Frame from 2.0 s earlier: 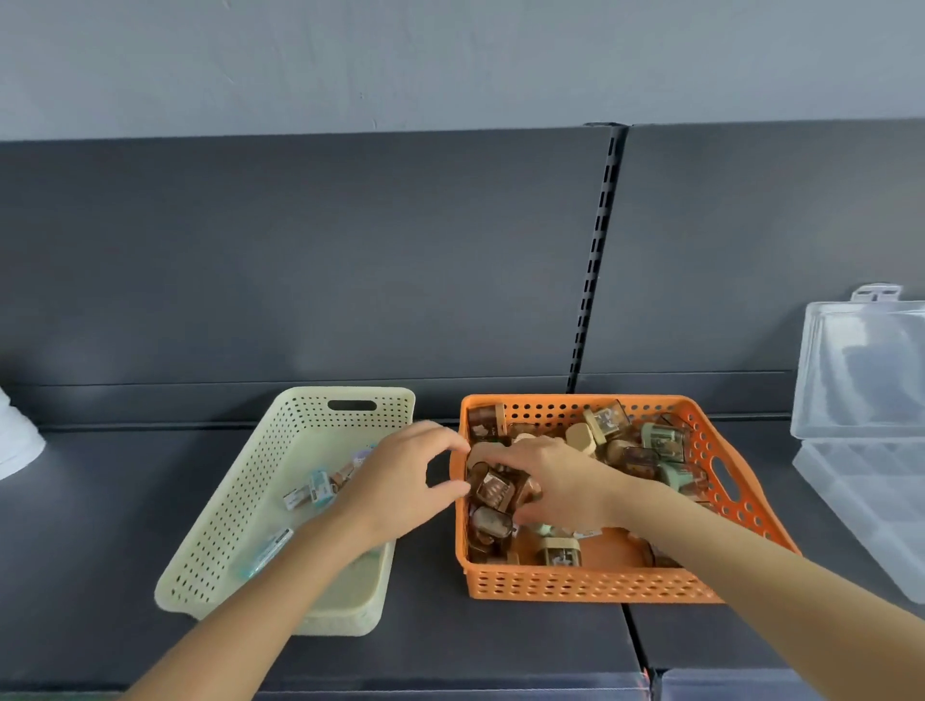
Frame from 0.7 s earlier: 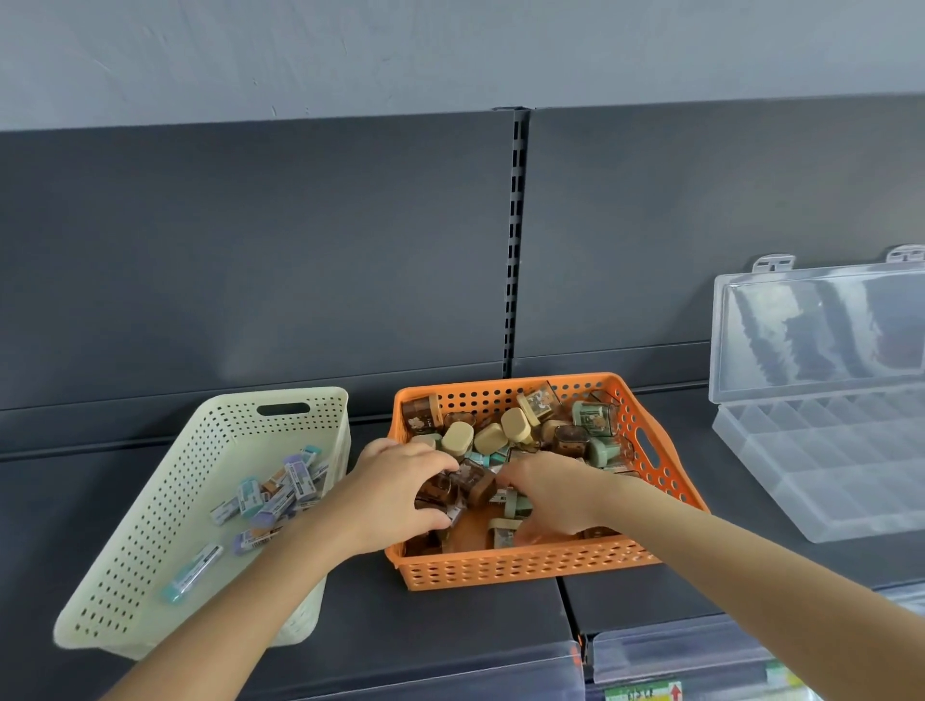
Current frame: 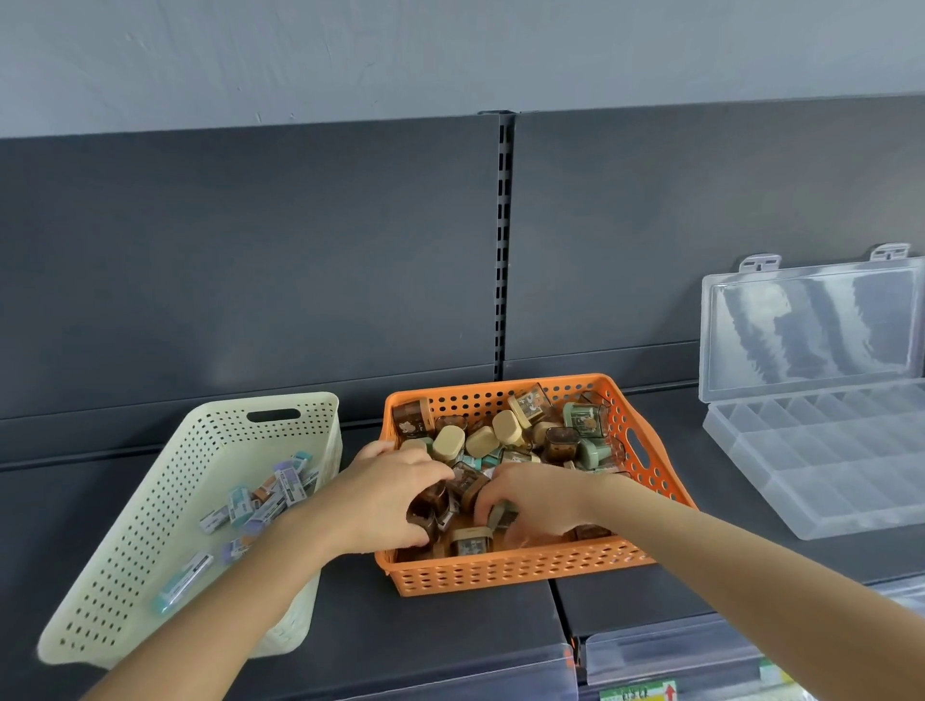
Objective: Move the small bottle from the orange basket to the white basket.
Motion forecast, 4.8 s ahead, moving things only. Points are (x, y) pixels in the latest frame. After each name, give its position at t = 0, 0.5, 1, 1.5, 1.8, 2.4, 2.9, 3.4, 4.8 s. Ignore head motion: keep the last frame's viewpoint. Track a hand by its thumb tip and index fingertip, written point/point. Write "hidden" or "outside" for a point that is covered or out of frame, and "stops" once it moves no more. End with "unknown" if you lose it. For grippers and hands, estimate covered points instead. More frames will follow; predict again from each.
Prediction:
green bottle-shaped sharpener: (502, 515) (552, 441) (599, 447) hidden hidden hidden hidden hidden hidden
left hand: (434, 528)/(461, 461) (435, 519)/(467, 457) (562, 484)/(571, 419) (589, 485)/(581, 412) (546, 496)/(550, 407) (446, 480)/(482, 444) (466, 486)/(483, 464) (539, 504)/(544, 457) (428, 501)/(430, 509)
right hand: (499, 537)/(471, 513) (549, 457)/(535, 428) (601, 458)/(590, 439) (608, 443)/(590, 380) (579, 435)/(574, 372) (503, 501)/(486, 459) (524, 462)/(503, 429) (568, 414)/(544, 415) (508, 441)/(489, 427)

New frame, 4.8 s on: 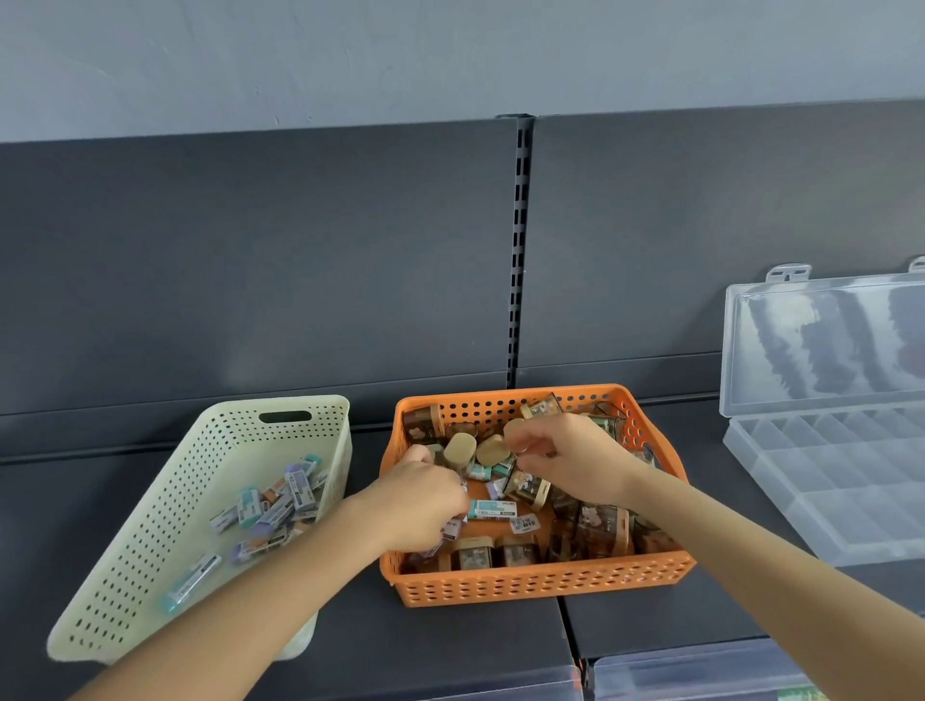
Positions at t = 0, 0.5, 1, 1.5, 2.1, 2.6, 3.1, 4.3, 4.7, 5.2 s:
purple eraser: hidden (414, 452) (394, 453) (377, 448) (245, 485) hidden hidden hidden hidden hidden
teal eraser: (491, 509) (482, 509) (476, 511) (442, 439) (325, 454) hidden hidden hidden hidden hidden
purple eraser: hidden (457, 503) (457, 503) (457, 503) (457, 503) (457, 503) (457, 503) (416, 439) (298, 460) hidden
left hand: (436, 510)/(438, 518) (425, 457)/(420, 447) (403, 460)/(406, 443) (386, 452)/(386, 441) (263, 503)/(260, 465) (246, 515)/(244, 464) (372, 495)/(374, 440) (357, 515)/(362, 469) (260, 523)/(257, 482) (307, 515)/(310, 470)
right hand: (519, 452)/(500, 437) (488, 485)/(477, 484) (490, 497)/(484, 492) (441, 442)/(431, 416) (319, 444)/(310, 418) (297, 455)/(288, 425) (457, 465)/(437, 455) (416, 445)/(406, 428) (305, 467)/(289, 454) (395, 469)/(378, 476)

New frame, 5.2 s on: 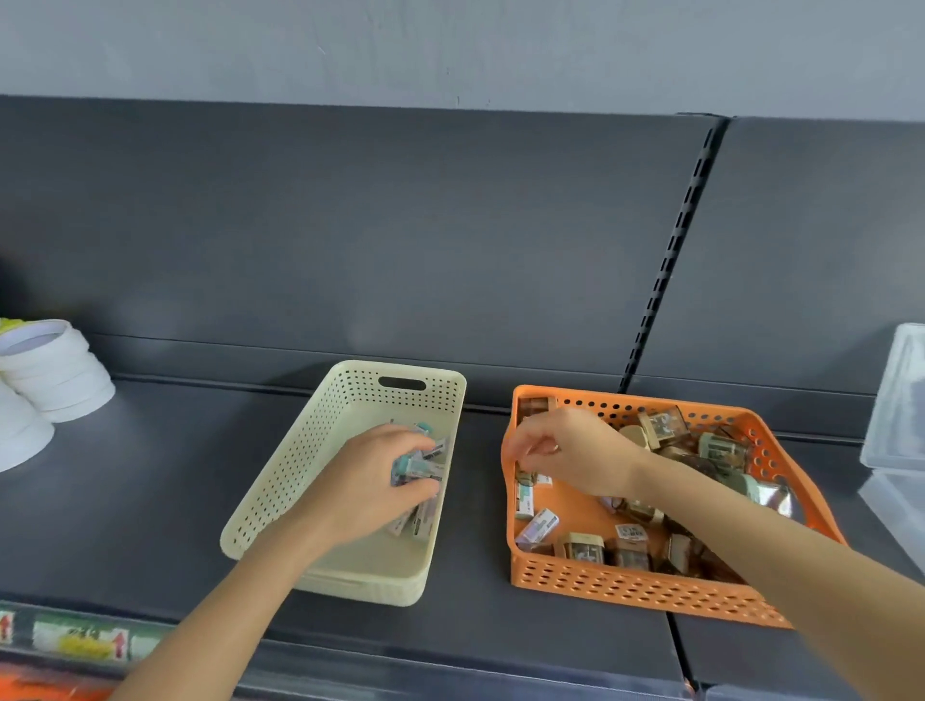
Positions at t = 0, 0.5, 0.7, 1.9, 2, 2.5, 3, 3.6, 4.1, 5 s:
purple eraser: (538, 529) (538, 529) (538, 529) (636, 466) (633, 453) (602, 436) (461, 430) hidden hidden hidden
teal eraser: hidden hidden hidden hidden hidden (551, 430) (405, 426) hidden hidden hidden
tan-lidded bottle-shaped sharpener: (534, 449) (534, 449) (534, 449) (534, 449) (534, 449) (534, 449) (534, 449) (534, 449) (550, 461) (553, 510)
left hand: (438, 478)/(440, 436) (510, 484)/(514, 444) (527, 489)/(533, 445) (545, 494)/(553, 487) (545, 493)/(549, 491) (555, 436)/(554, 425) (401, 434)/(400, 429) (467, 435)/(475, 403) (552, 462)/(554, 442) (556, 447)/(567, 434)
right hand: (521, 451)/(503, 455) (550, 509)/(509, 496) (560, 514)/(535, 506) (654, 439)/(631, 433) (659, 430)/(631, 425) (635, 440)/(614, 422) (483, 416)/(469, 402) (551, 417)/(533, 410) (589, 510)/(577, 482) (630, 445)/(607, 440)

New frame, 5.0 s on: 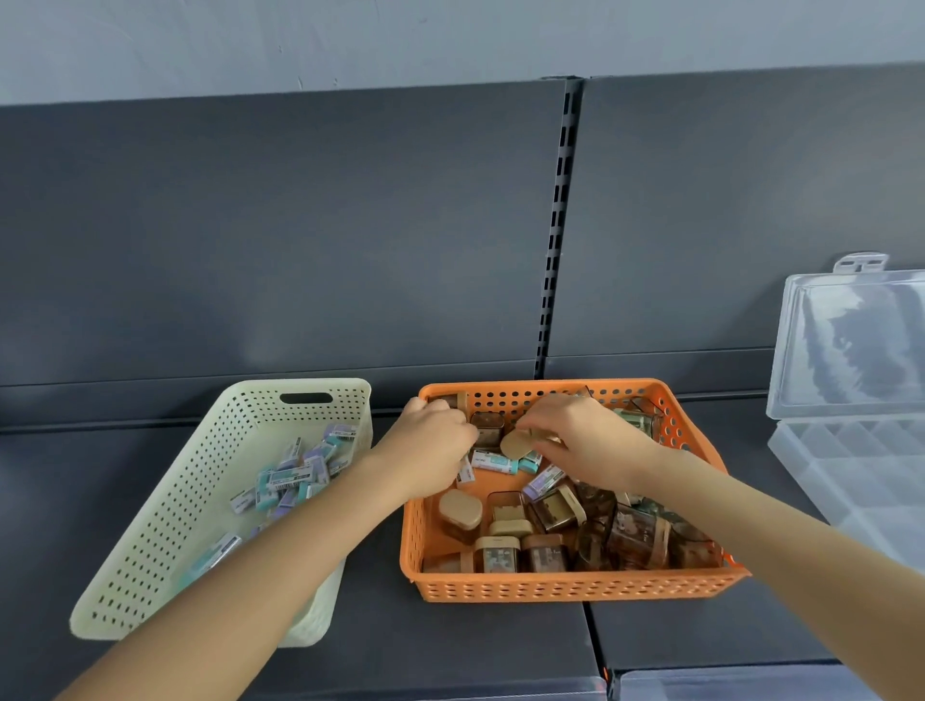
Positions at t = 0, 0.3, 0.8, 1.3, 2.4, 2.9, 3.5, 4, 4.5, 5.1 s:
white-sleeved eraser: (465, 470) (465, 470) hidden hidden (419, 439) (316, 442) hidden hidden hidden hidden
teal eraser: (494, 463) (494, 463) (494, 463) (494, 463) (481, 468) (385, 421) hidden hidden hidden hidden
left hand: (465, 446)/(478, 430) (460, 455)/(472, 441) (477, 464)/(480, 458) (482, 435)/(485, 434) (417, 415)/(416, 411) (320, 421)/(325, 415) (353, 462)/(350, 411) (459, 463)/(458, 398) (464, 432)/(479, 392) (462, 399)/(465, 381)
right hand: (534, 435)/(513, 432) (535, 432)/(516, 425) (542, 428)/(523, 422) (534, 432)/(516, 433) (480, 466)/(473, 456) (380, 427)/(366, 413) (390, 452)/(390, 408) (535, 444)/(525, 397) (551, 445)/(521, 422) (532, 467)/(519, 429)

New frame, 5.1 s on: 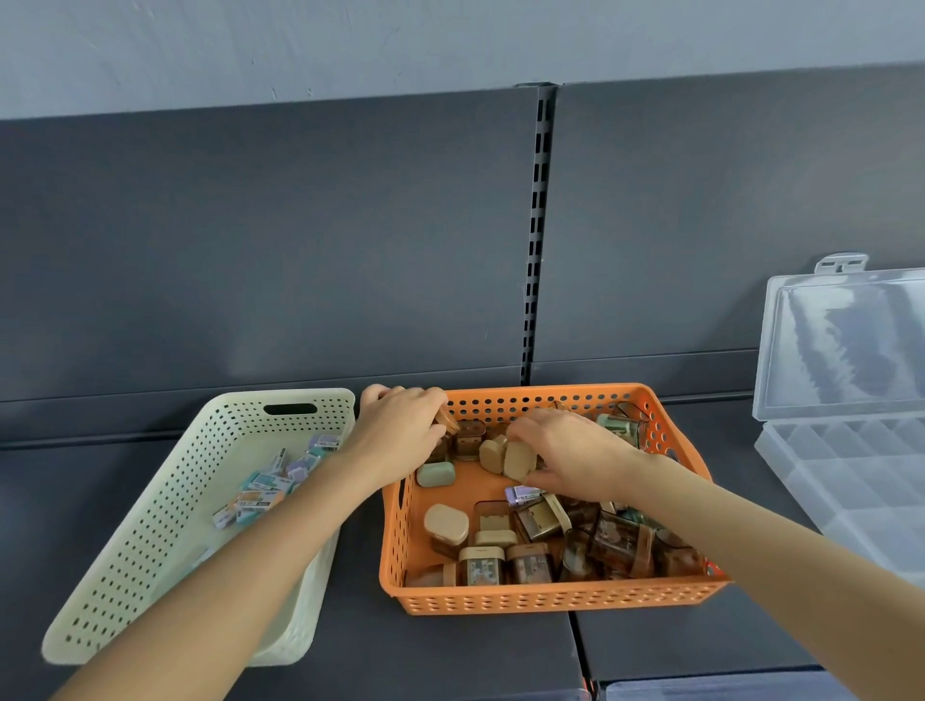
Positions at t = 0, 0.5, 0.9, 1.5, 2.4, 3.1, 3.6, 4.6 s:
brown bottle-shaped sharpener: (445, 421) (420, 405) (393, 406) (374, 410) (416, 419) (446, 447) hidden hidden
beige-lidded bottle-shaped sharpener: (493, 455) (468, 457) (453, 481) (447, 491) stops
left hand: (446, 408)/(449, 390) (423, 410)/(422, 374) (393, 408)/(397, 370) (380, 407)/(378, 371) (404, 407)/(425, 377) (449, 444)/(459, 419) (479, 474)/(461, 440) (456, 458)/(458, 388)
right hand: (517, 475)/(504, 437) (456, 466)/(469, 439) (437, 464)/(463, 454) (432, 458)/(437, 446) (485, 391)/(468, 393) (494, 456)/(502, 446) (500, 430)/(493, 446) (485, 433)/(479, 385)

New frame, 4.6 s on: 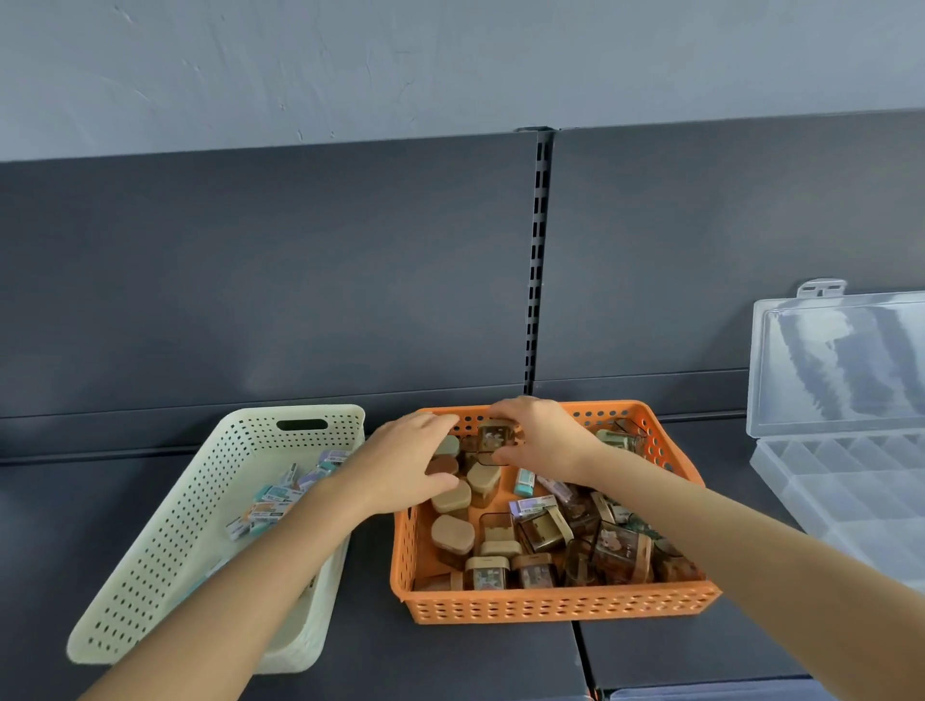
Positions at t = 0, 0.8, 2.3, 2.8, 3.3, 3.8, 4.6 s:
teal eraser: (525, 481) hidden (484, 430) (455, 434) (425, 429) (309, 459) hidden
purple eraser: (530, 506) (530, 506) (530, 506) (516, 503) (517, 436) (395, 443) hidden
left hand: (463, 469)/(464, 403) (527, 468)/(540, 453) (486, 450)/(490, 418) (464, 452)/(458, 421) (431, 445)/(429, 416) (306, 474)/(307, 451) (312, 492)/(312, 446)
right hand: (490, 446)/(484, 401) (556, 428)/(543, 408) (539, 465)/(519, 462) (519, 497)/(503, 490) (508, 426)/(499, 410) (397, 431)/(382, 414) (383, 435)/(374, 401)

